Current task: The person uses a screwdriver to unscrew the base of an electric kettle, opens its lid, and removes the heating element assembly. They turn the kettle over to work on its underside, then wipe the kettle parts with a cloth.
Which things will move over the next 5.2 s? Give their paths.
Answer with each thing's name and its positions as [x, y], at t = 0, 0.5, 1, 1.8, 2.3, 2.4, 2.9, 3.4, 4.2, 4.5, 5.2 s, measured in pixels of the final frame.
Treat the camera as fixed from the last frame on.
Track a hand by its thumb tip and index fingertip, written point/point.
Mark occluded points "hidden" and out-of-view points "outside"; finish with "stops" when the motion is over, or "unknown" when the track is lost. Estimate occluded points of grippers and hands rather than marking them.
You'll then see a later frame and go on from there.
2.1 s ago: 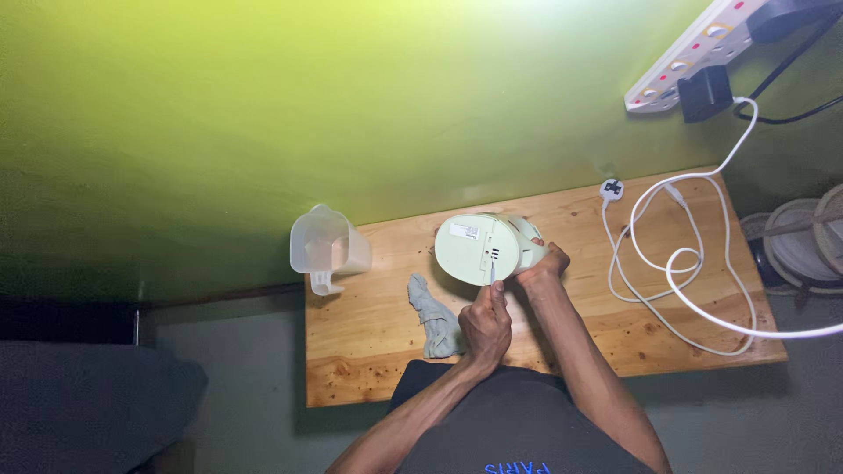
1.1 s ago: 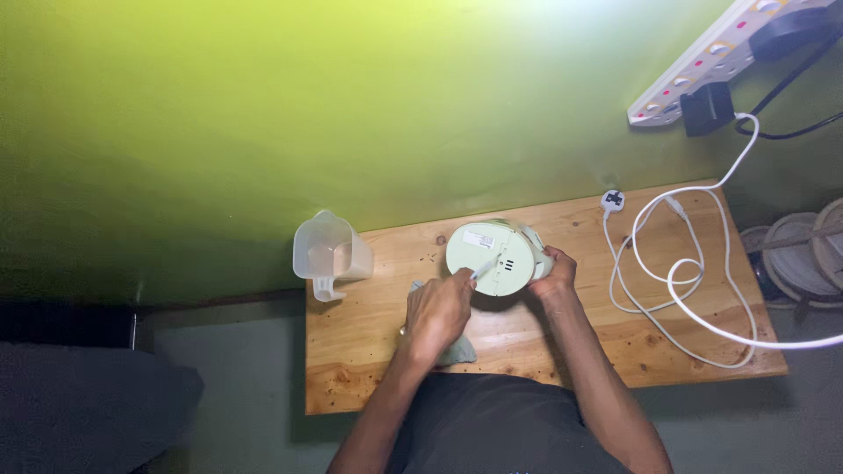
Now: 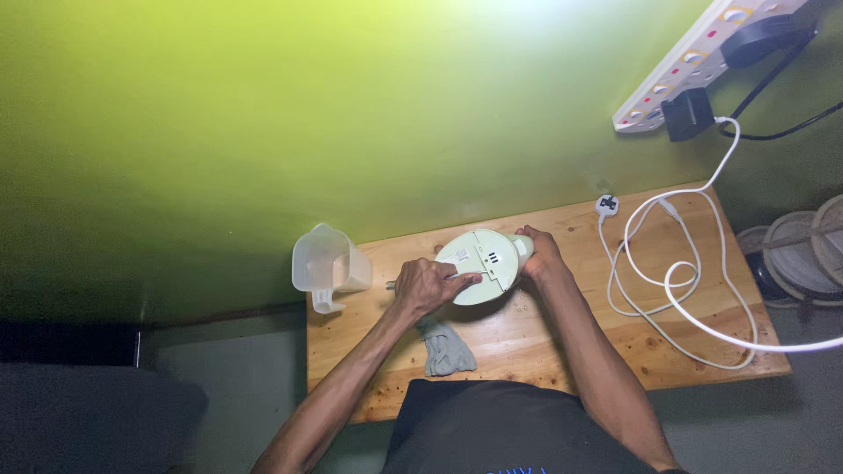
pale green kettle body: [479, 267] [469, 272] [483, 278] [509, 270] [508, 272] [511, 273] [521, 264] [520, 267] [534, 268] stops
pale green kettle handle cover: [515, 250] [500, 246] [491, 262] [475, 269] [450, 299] [449, 300] [448, 304] [463, 300] [424, 284] [435, 284] [441, 301]
pale green kettle lid: hidden hidden hidden [505, 218] [498, 213] [501, 213] [510, 212] [519, 232] [542, 240] stops
thin screwdriver: [419, 280] [424, 288] [425, 308] [474, 264] [456, 255] [458, 255] [450, 256] [461, 277] hidden hidden [416, 269]
left hand: [477, 280]/[451, 283] [460, 268]/[442, 297] [439, 305]/[430, 321] [495, 273]/[476, 266] [469, 260]/[455, 260] [471, 261]/[456, 260] [468, 264]/[458, 254] [474, 285]/[462, 267] [421, 233]/[448, 227] [431, 236]/[453, 237] [432, 257]/[441, 248]
right hand: [521, 213]/[515, 216] [528, 218]/[498, 221] [518, 225]/[496, 227] [472, 294]/[489, 267] [474, 304]/[484, 268] [474, 304]/[485, 269] [481, 287]/[487, 274] [468, 288]/[476, 271] [514, 298]/[520, 294] [540, 328]/[554, 311] [470, 324]/[457, 324]

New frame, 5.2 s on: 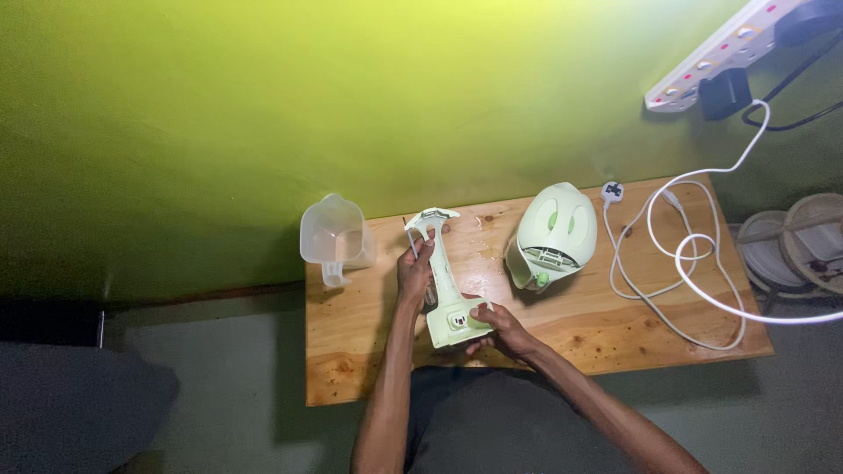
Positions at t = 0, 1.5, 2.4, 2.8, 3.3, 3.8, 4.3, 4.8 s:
pale green kettle handle cover: [444, 282] [403, 276] stops
thin screwdriver: [415, 250] [382, 318] [420, 280] [509, 217] [519, 217] [514, 216] [524, 217] [512, 244]
left hand: [433, 238]/[440, 230] [390, 308]/[394, 313] [431, 277]/[426, 271] [523, 221]/[512, 217] [531, 225]/[517, 216] [521, 221]/[509, 223] [548, 233]/[522, 218] [548, 242]/[522, 212]
right hand: [468, 306]/[453, 307] [444, 295]/[447, 285] [588, 235]/[603, 219] [578, 216]/[590, 225] [573, 221]/[589, 222] [567, 219]/[571, 219] [559, 214]/[561, 211] [560, 218]/[568, 205]

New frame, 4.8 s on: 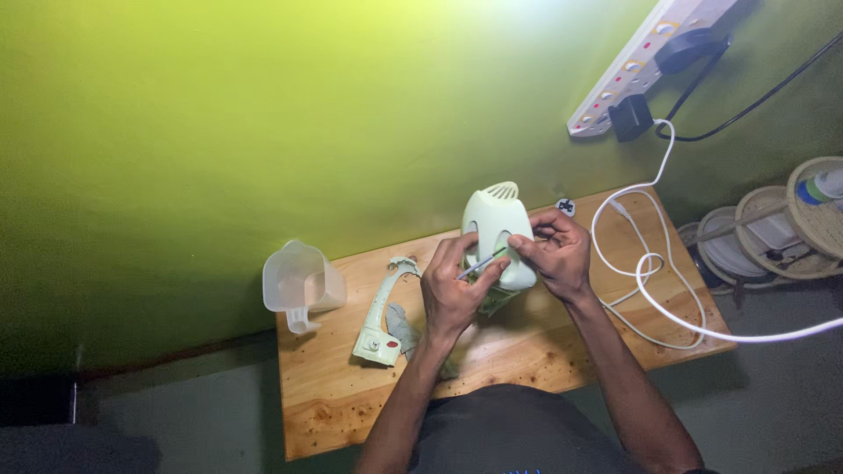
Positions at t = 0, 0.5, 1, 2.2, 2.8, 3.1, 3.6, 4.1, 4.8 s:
pale green kettle body: [498, 292] [498, 292] [501, 259] [543, 239] stops
pale green kettle lid: [499, 237] [423, 260] [412, 294] [429, 302] stops
thin screwdriver: [474, 269] [381, 302] [375, 306] [402, 300] [409, 310] [470, 320] [476, 307] [467, 298] [467, 297]
grey cloth: [403, 332] [403, 332] [403, 332] [403, 332] [403, 332] [403, 332] [403, 332] [413, 351] [415, 353]
left hand: [507, 263]/[480, 237] [378, 261]/[414, 246] [407, 289]/[414, 295] [422, 301]/[407, 306] [424, 331]/[426, 324] [476, 314]/[475, 308] [481, 329]/[476, 323] [426, 357]/[423, 354] [430, 356]/[410, 335]
right hand: [517, 239]/[524, 225] [497, 223]/[486, 225] [525, 275]/[537, 264] [576, 245]/[577, 240] [579, 282]/[576, 280] [493, 326]/[490, 327] [482, 324]/[491, 321] [482, 312]/[495, 306] [435, 307]/[451, 299]

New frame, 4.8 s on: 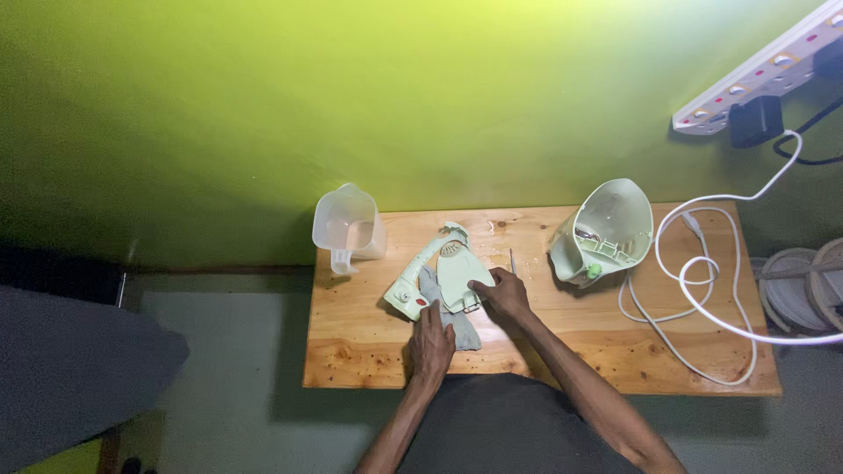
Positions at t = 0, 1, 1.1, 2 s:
pale green kettle lid: [462, 275] [474, 282] [475, 281] [485, 277]
grey cloth: [453, 320] [442, 309] [442, 307] [482, 310]
left hand: [450, 327]/[434, 302] [407, 284]/[421, 293] [402, 277]/[422, 277] [467, 260]/[475, 279]
right hand: [466, 282]/[482, 277] [485, 291]/[494, 290] [487, 289]/[497, 291] [487, 278]/[471, 297]

